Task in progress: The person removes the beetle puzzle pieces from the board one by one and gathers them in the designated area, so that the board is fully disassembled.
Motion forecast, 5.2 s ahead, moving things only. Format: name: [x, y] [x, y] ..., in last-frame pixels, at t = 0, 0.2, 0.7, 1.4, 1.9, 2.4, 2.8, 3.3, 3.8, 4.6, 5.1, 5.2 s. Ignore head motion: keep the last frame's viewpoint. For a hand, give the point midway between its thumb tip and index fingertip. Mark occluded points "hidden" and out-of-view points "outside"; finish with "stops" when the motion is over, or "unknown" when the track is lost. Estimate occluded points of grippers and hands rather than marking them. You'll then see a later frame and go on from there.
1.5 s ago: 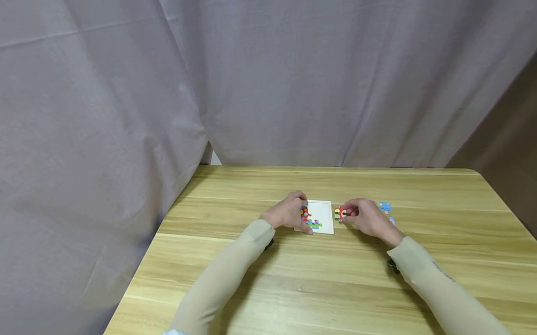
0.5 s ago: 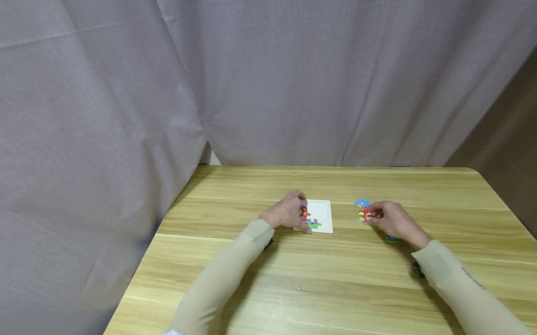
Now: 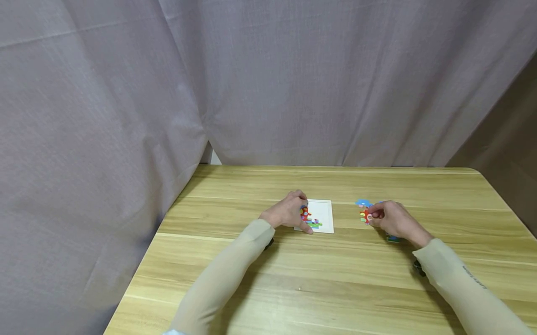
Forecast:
green and purple puzzle piece: [315, 223] [315, 223] [315, 223] [315, 223] [313, 224] [312, 224] [314, 224] [314, 224] [319, 223] [341, 224] [359, 228] [362, 229]
right hand: [375, 217] [376, 217] [365, 215] [336, 222] [322, 226] [323, 226] [324, 225] [324, 225] [329, 224] [351, 226] [369, 230] [372, 231]

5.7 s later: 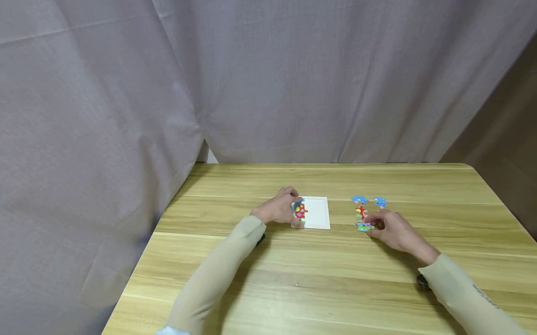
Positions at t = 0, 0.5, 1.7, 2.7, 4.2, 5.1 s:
blue corner puzzle piece with red patch: [300, 204] [300, 204] [300, 204] [300, 203] [300, 203] [312, 200]
right hand: [373, 227] [375, 229] [368, 224] [314, 206] [312, 200] [323, 199]

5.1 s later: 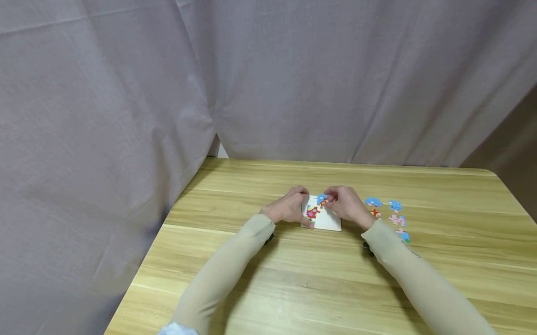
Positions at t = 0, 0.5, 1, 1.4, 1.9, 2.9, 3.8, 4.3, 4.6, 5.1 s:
blue corner puzzle piece with red patch: [323, 200] [340, 199] [353, 200] stops
right hand: [334, 200] [350, 199] [362, 199] [364, 200] [365, 200] [329, 212] [326, 210] [328, 211] [328, 210] [331, 208]

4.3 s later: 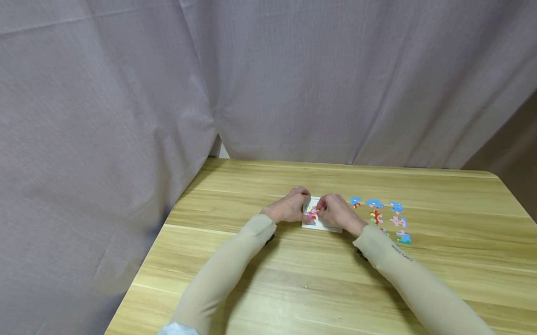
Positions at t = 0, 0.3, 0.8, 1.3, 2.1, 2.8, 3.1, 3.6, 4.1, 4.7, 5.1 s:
red spotted beetle shell puzzle piece: [313, 210] [313, 210] [317, 208] [333, 211] [357, 214] [356, 212] [357, 212] hidden hidden [358, 215] [358, 215]
right hand: [328, 212] [328, 211] [332, 209] [348, 213] [370, 217] [370, 217] [371, 217] [357, 216] [335, 218] [322, 222] [322, 221]

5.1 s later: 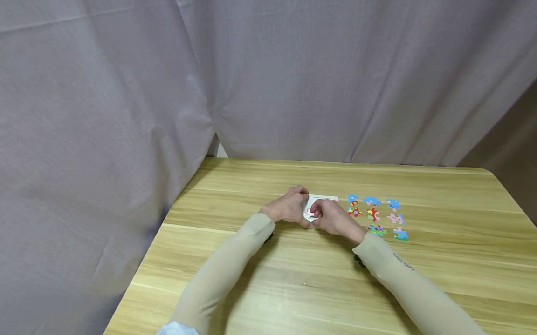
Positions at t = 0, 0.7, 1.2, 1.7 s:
pink and green corner puzzle piece: [311, 215] [311, 215] [322, 215] [340, 219]
right hand: [320, 219] [320, 220] [333, 219] [350, 222]

